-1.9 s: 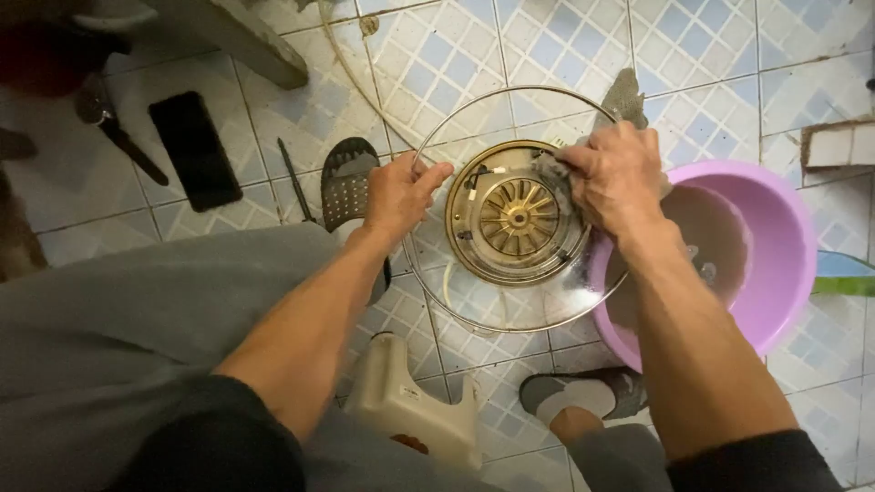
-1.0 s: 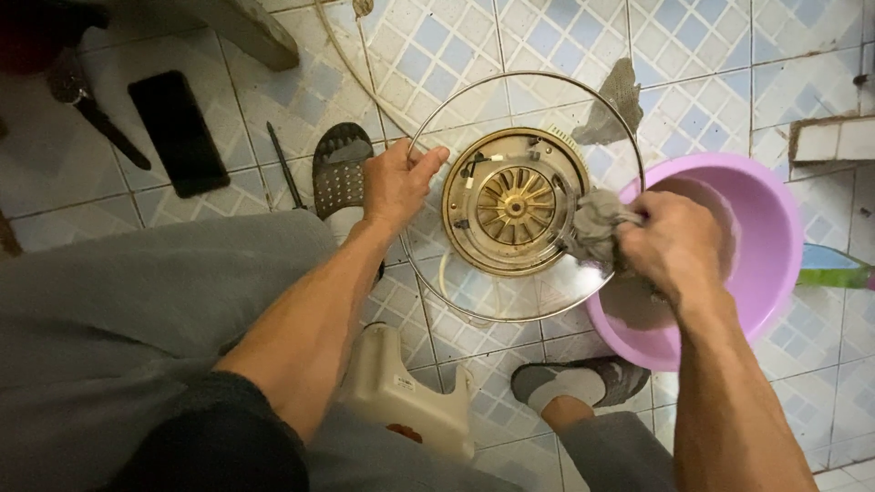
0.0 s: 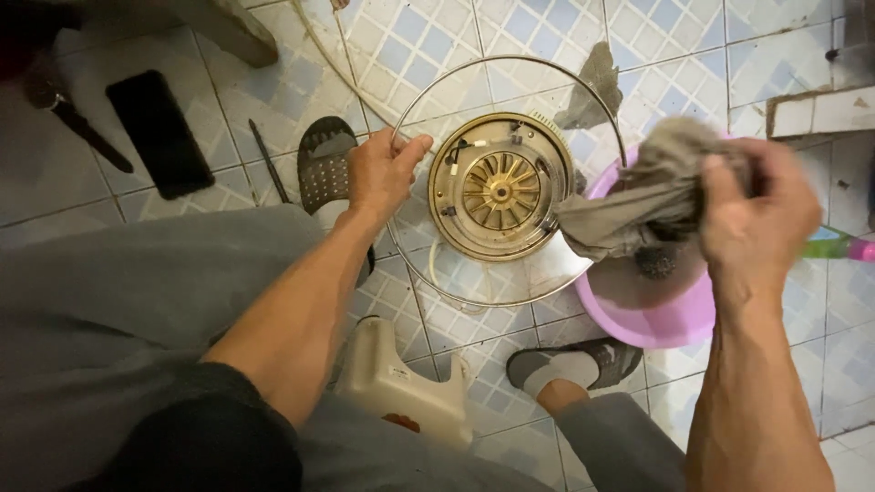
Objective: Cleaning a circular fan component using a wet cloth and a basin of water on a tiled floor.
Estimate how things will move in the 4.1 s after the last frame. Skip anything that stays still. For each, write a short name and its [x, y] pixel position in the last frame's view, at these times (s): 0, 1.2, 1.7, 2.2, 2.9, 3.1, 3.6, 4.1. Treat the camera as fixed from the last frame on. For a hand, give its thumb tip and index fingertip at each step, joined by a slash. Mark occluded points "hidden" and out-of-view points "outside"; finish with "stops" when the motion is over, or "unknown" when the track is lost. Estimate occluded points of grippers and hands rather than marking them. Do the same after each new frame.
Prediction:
gray cleaning cloth: [649, 191] [601, 151] [601, 152] [600, 158] [602, 163] stops
right hand: [716, 161]/[724, 148] [562, 213]/[552, 182] [564, 233]/[560, 189] [570, 227]/[565, 192] [565, 220]/[567, 178] [564, 230]/[567, 191] [563, 216]/[556, 210] [554, 207]/[559, 194]

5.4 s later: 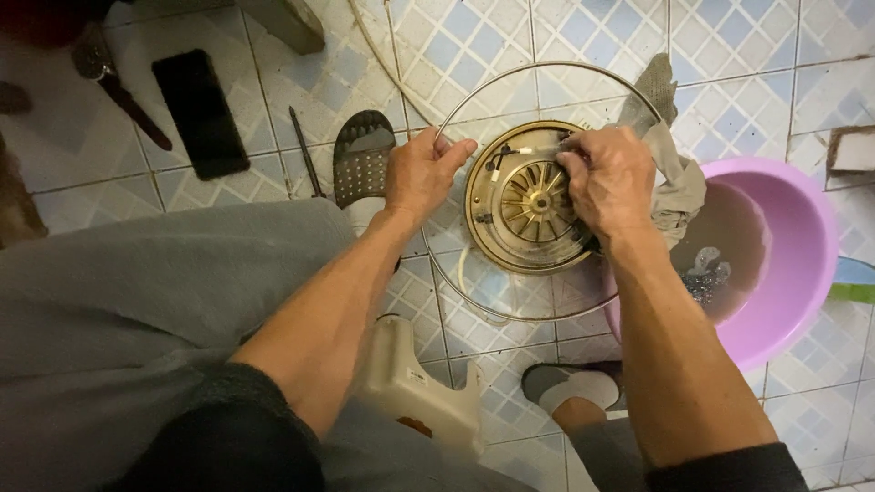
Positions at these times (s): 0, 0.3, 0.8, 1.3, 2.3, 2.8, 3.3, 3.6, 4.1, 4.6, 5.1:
gray cleaning cloth: [675, 191] [678, 190] [677, 189] [684, 190] [682, 186] [682, 187] [670, 149] [643, 221] [657, 361] [519, 365] [521, 371]
left hand: [470, 142]/[450, 162] [470, 142]/[452, 163] [471, 141]/[452, 161] [471, 144]/[451, 163] [471, 145]/[451, 165] [471, 143]/[451, 163] [470, 145]/[451, 141] [472, 147]/[450, 142] [470, 160]/[443, 112] [499, 183]/[437, 110] [504, 226]/[467, 186]
right hand: [560, 160]/[565, 154] [559, 159]/[565, 149] [558, 156]/[568, 143] [558, 160]/[570, 144] [556, 160]/[572, 142] [558, 158]/[572, 140] [584, 188]/[613, 160] [624, 230]/[655, 201] [626, 341]/[628, 332] [511, 344]/[510, 345] [572, 250]/[578, 261]

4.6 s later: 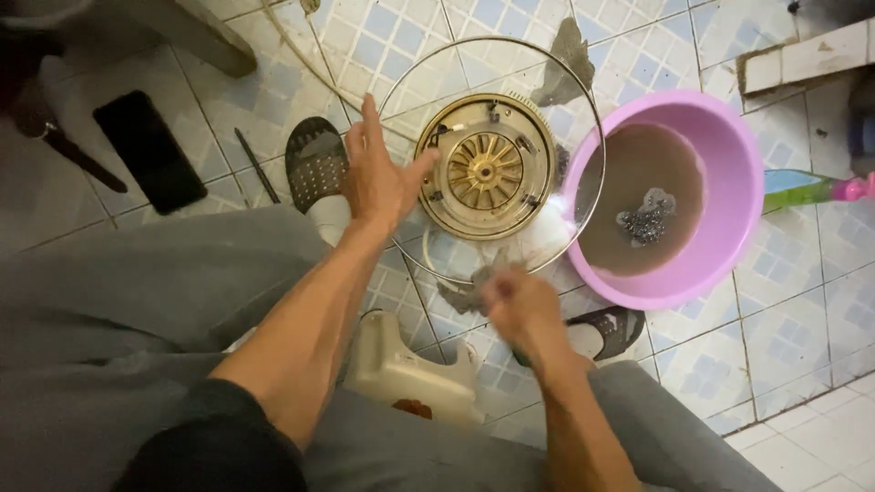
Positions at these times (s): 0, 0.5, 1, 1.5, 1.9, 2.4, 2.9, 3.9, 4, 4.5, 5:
left hand: [439, 152]/[367, 97] [451, 190]/[409, 159] [443, 189]/[430, 185] [442, 186]/[436, 190] [441, 187]/[434, 192] [441, 189]/[436, 191] [427, 189]/[431, 187] [440, 184]/[434, 182] stops
right hand: [484, 301]/[484, 304] [519, 200]/[528, 212] [530, 200]/[528, 196] [532, 199]/[531, 195] [530, 199]/[529, 195] [529, 200]/[529, 196] [446, 215]/[461, 197] [446, 214]/[450, 208] [447, 215]/[452, 208] [442, 213]/[445, 200] [444, 212]/[444, 199]

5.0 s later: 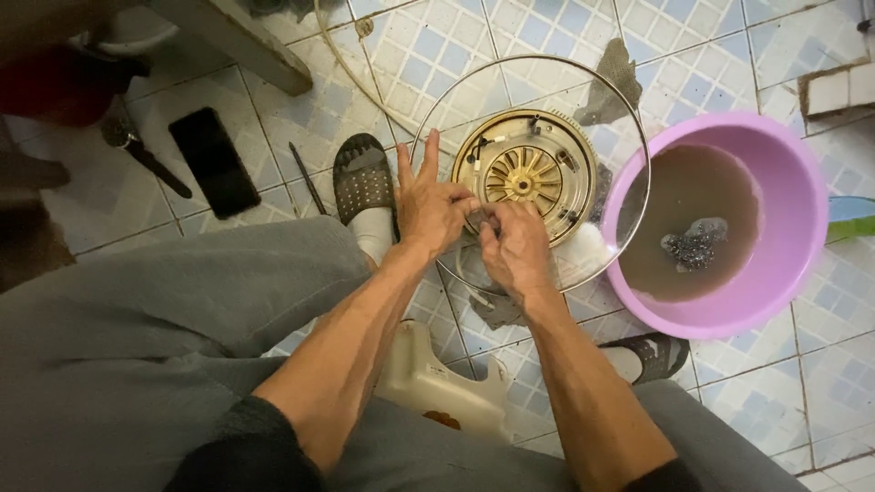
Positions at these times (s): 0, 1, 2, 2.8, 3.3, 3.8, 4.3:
left hand: [479, 203]/[476, 198] [474, 206]/[474, 199] [484, 199]/[473, 201] [506, 214]/[494, 192] [542, 248]/[536, 241] [540, 245]/[539, 240] [538, 242]/[532, 239]
right hand: [482, 228]/[482, 216] [482, 228]/[483, 216] [485, 228]/[486, 215] [555, 225]/[557, 222] [571, 217]/[568, 211] stops

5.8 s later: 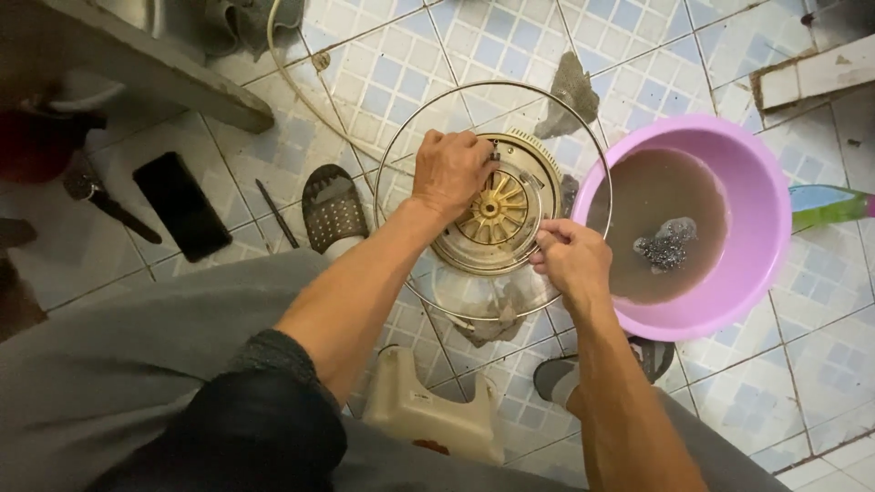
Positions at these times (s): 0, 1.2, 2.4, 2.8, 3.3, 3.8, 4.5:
translucent ring-shaped tube: [488, 212] [487, 216] [484, 222] [485, 217] [404, 129] [368, 139] [362, 179]
left hand: [493, 167]/[484, 158] [484, 175]/[496, 159] [499, 269]/[496, 265] [541, 235]/[516, 228] [402, 105]/[405, 83] [357, 122]/[327, 106] [320, 167]/[331, 191]

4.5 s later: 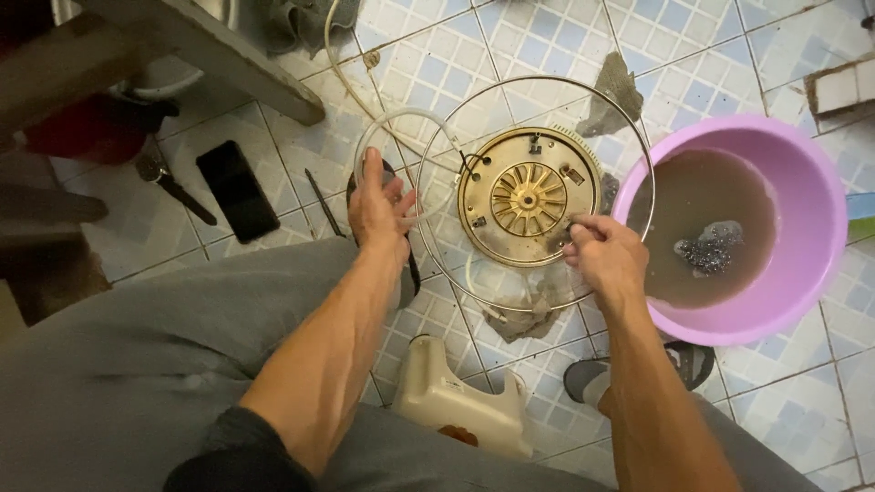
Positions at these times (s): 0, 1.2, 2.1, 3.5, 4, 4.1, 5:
gray cleaning cloth: [524, 312] [520, 318] [566, 261] [539, 258] [545, 282] [544, 280] [539, 255]
left hand: [370, 150]/[375, 179] [444, 198]/[435, 210] [458, 202]/[452, 210] [460, 205]/[456, 211] stops
right hand: [577, 229]/[574, 221] [504, 340]/[544, 344] [547, 274]/[582, 244] [541, 248]/[547, 250] [553, 235]/[558, 235] [546, 239]/[551, 238] [537, 244]/[539, 250]

